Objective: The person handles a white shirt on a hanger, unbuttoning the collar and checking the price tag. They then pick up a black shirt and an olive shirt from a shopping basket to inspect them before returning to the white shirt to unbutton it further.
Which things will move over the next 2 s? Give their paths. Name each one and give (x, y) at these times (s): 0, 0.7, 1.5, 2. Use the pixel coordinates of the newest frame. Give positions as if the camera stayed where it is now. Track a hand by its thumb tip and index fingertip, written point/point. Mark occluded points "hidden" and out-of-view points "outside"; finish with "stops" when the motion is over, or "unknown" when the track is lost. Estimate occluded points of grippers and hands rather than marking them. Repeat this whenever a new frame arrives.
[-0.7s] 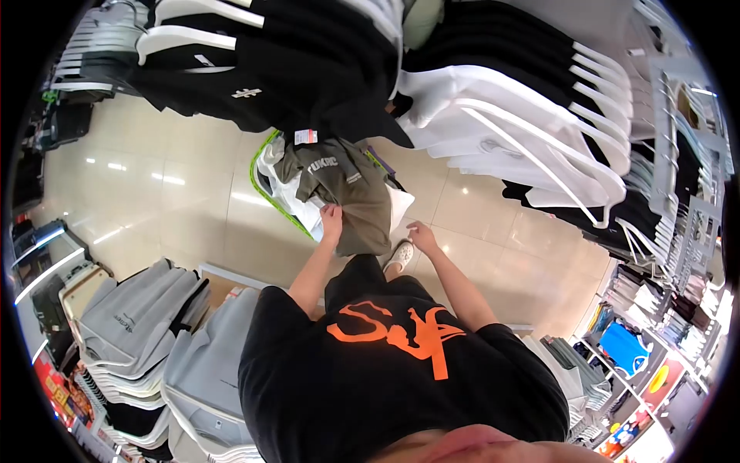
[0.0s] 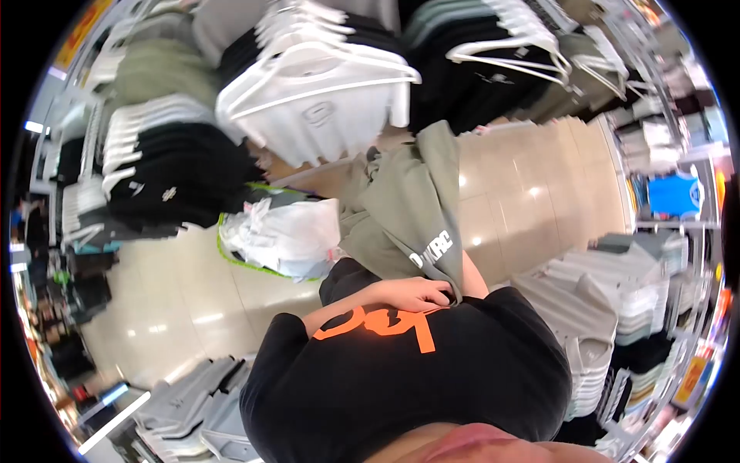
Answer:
olive T-shirt with white lettering: (405, 211) (528, 258) (606, 156) (598, 163)
left hand: (440, 310)/(434, 310) (525, 234)/(530, 217) (607, 187)/(609, 181) (609, 160)/(608, 154)
right hand: (423, 208)/(415, 200) (531, 264)/(528, 251) (588, 216)/(590, 205) (594, 185)/(593, 175)

